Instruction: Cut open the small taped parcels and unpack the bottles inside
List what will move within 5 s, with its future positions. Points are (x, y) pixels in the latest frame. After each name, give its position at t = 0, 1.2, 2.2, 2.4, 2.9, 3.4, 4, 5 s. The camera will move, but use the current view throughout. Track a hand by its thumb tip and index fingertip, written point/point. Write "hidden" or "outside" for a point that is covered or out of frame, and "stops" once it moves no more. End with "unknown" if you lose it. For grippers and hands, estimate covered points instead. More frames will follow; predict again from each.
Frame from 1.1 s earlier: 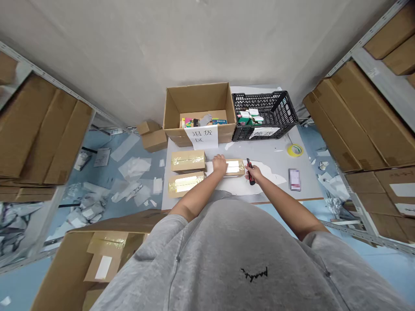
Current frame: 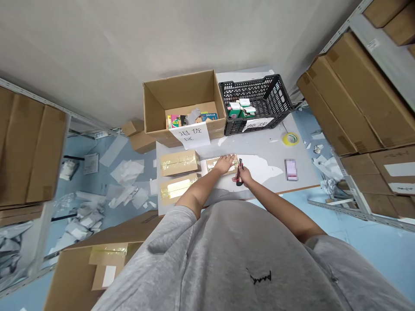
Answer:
red and black utility knife: (240, 172) (238, 170) (237, 174) (238, 172) (243, 171) (243, 163) (245, 172) (246, 175)
left hand: (234, 164)/(234, 155) (234, 162)/(233, 156) (235, 163)/(233, 156) (235, 164)/(234, 156) (235, 164)/(233, 154) (236, 175)/(234, 163) (239, 175)/(233, 168) (238, 175)/(234, 163)
right hand: (239, 165)/(238, 168) (236, 164)/(235, 167) (237, 168)/(235, 169) (236, 166)/(235, 169) (240, 164)/(239, 168) (233, 163)/(240, 163) (244, 171)/(242, 167) (244, 174)/(243, 170)

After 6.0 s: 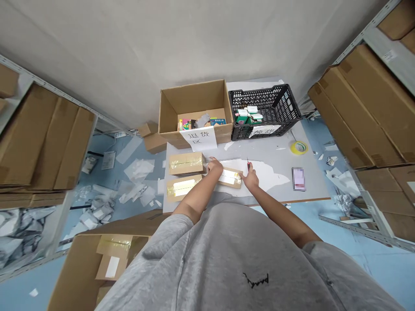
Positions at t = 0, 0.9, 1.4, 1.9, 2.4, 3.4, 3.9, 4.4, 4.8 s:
red and black utility knife: (249, 168) (247, 166) (244, 174) (242, 173) (247, 172) (250, 174) stops
left hand: (223, 166)/(216, 159) (233, 172)/(229, 163) (236, 172)/(236, 163) (236, 169)/(235, 162) (238, 172)/(234, 162) (242, 179)/(237, 171) (244, 178)/(239, 173) (244, 180)/(241, 175) (240, 181)/(235, 167)
right hand: (240, 174)/(250, 164) (239, 172)/(249, 161) (244, 175)/(244, 170) (241, 175)/(244, 168) (246, 173)/(247, 168) (249, 173)/(247, 167) (250, 177)/(247, 171) (247, 177)/(246, 172) (251, 177)/(250, 172)

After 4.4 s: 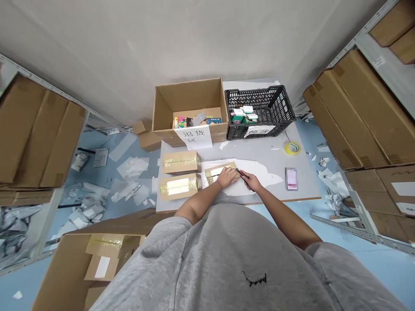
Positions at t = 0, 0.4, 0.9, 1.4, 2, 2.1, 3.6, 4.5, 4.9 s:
red and black utility knife: (244, 177) (244, 176) (243, 166) (241, 165) (244, 174) stops
left hand: (238, 179)/(236, 174) (234, 180)/(230, 166) (224, 181)/(223, 162) (215, 173)/(217, 174) (210, 177)/(213, 169) (211, 177)/(213, 167) (205, 170)/(205, 159) (210, 174)/(212, 161) (210, 175)/(213, 161)
right hand: (242, 176)/(241, 172) (245, 177)/(244, 172) (244, 170)/(246, 164) (242, 165)/(240, 163) (231, 184)/(225, 168) (230, 184)/(226, 167) (229, 174)/(231, 161) (236, 166)/(241, 158) (235, 170)/(240, 161)

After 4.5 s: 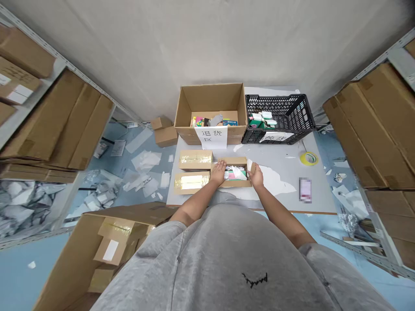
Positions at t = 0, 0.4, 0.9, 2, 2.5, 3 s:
left hand: (223, 175)/(226, 162) (222, 176)/(227, 162) (231, 181)/(232, 168) (231, 173)/(233, 172) (235, 178)/(235, 178) (234, 179)/(238, 174)
right hand: (249, 170)/(255, 162) (248, 174)/(253, 165) (242, 180)/(241, 173) (241, 179)/(247, 164) (238, 185)/(242, 164) (242, 186)/(244, 164)

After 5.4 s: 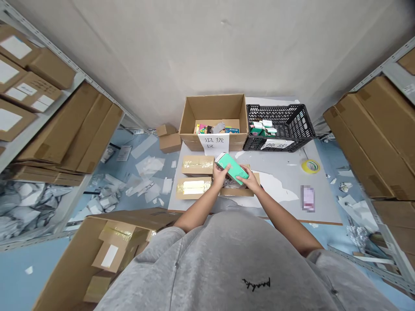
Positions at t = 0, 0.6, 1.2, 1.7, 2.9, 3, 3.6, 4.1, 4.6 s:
green product carton: (232, 168) (234, 169) (239, 170) (244, 168) (249, 167) (249, 166) (247, 170) (245, 166) (246, 165)
white bottle: hidden hidden hidden hidden hidden hidden hidden (230, 152) (215, 149)
right hand: (237, 177)/(239, 167) (246, 164)/(242, 167) (251, 167)/(251, 163) (256, 166)/(257, 164) (260, 165)/(260, 165) (261, 164)/(259, 164) (259, 166)/(257, 165) (255, 167)/(254, 163) (255, 169)/(257, 167)

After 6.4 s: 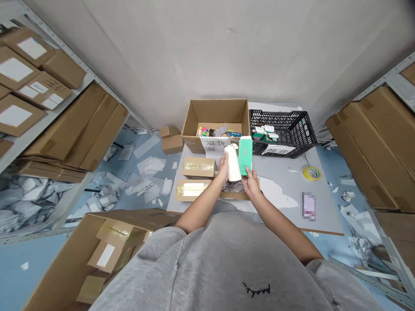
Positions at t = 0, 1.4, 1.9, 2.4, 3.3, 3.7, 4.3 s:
green product carton: (246, 156) (246, 158) (246, 158) (245, 158) (241, 166) stops
white bottle: (233, 163) (233, 160) (231, 160) (232, 162) (216, 135) (219, 134) (223, 141)
left hand: (232, 154)/(230, 157) (233, 160)/(233, 157) (235, 162)/(232, 157) (236, 163)/(233, 157) (215, 130)/(208, 126) (222, 131)/(210, 123) (227, 142)/(219, 131)
right hand: (246, 168)/(249, 168) (248, 170)/(251, 168) (248, 169)/(251, 168) (248, 169)/(251, 167) (248, 176)/(252, 168) stops

